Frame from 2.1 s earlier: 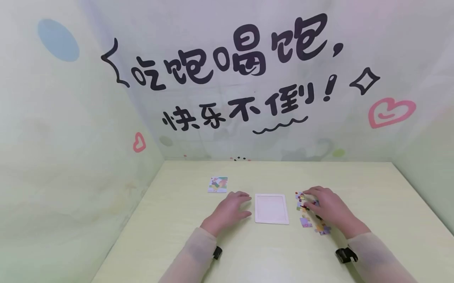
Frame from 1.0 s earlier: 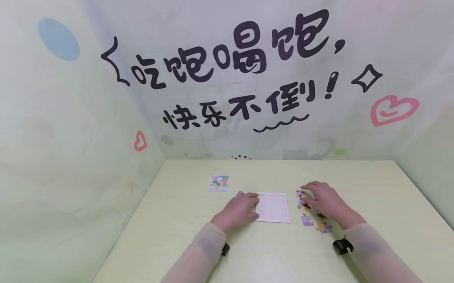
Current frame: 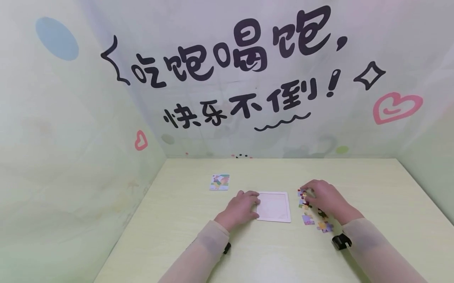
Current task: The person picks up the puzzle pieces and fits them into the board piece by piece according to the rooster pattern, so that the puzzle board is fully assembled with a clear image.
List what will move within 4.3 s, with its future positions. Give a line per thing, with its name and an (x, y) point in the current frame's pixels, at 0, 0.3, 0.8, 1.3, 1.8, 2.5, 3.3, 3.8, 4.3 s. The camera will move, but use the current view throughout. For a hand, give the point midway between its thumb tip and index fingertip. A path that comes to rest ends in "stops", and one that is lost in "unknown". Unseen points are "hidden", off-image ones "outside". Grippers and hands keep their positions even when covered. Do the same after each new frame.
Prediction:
purple and yellow corner puzzle piece: (302, 193) (301, 193) (302, 194) (301, 194) (301, 192) (296, 191) (285, 195) (278, 197) (273, 199)
right hand: (305, 195) (304, 196) (304, 196) (303, 196) (303, 195) (298, 195) (287, 197) (282, 199) (277, 201)

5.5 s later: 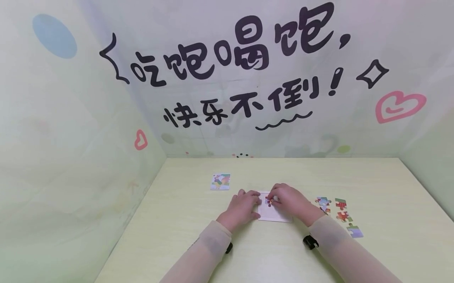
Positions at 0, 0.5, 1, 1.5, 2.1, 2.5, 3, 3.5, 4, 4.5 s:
right hand: (271, 203) (270, 201) (269, 200) (268, 200) (267, 199) (267, 198) (270, 200) (272, 201) (278, 201) (283, 200)

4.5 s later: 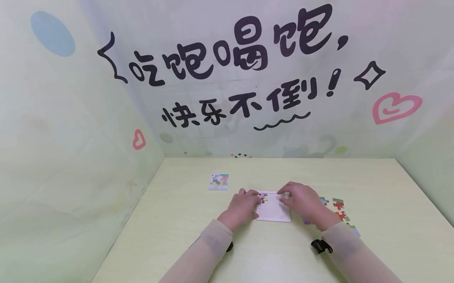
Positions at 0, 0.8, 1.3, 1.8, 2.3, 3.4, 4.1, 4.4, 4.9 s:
right hand: (281, 200) (290, 201) (294, 202) (300, 203) (308, 203) (323, 203) stops

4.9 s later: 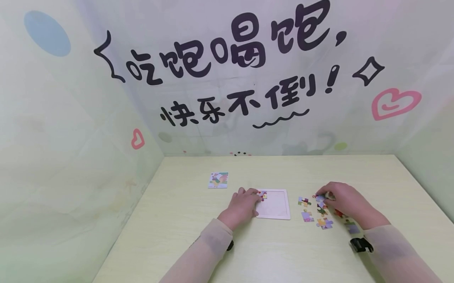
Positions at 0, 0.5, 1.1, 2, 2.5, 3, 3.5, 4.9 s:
light blue edge puzzle piece: (321, 199) (319, 196) (313, 193) (298, 192) (292, 193) (286, 194) (282, 195) (274, 195)
right hand: (321, 201) (322, 200) (317, 197) (303, 196) (296, 197) (291, 198) (287, 199) (277, 199)

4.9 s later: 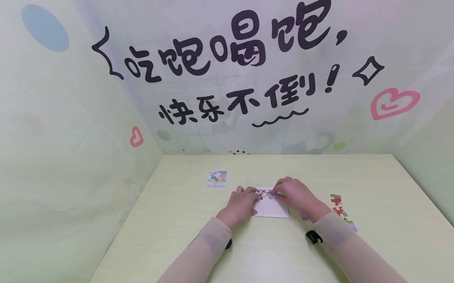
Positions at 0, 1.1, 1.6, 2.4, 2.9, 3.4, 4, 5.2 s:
right hand: (276, 198) (272, 197) (273, 197) (272, 197) (274, 199) (277, 199) (284, 198) (301, 198)

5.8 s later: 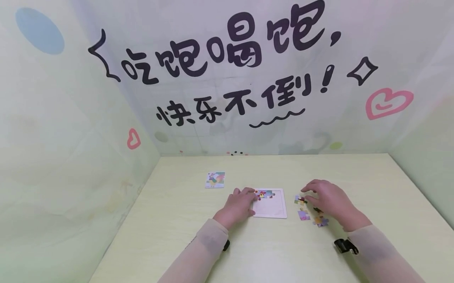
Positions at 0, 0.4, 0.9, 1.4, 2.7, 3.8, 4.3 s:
green and red corner puzzle piece: (333, 197) (333, 197) (333, 197) (333, 197) (331, 197) (326, 194) (322, 194)
right hand: (306, 198) (314, 197) (321, 196) (331, 197) (334, 200) (328, 198) (324, 198)

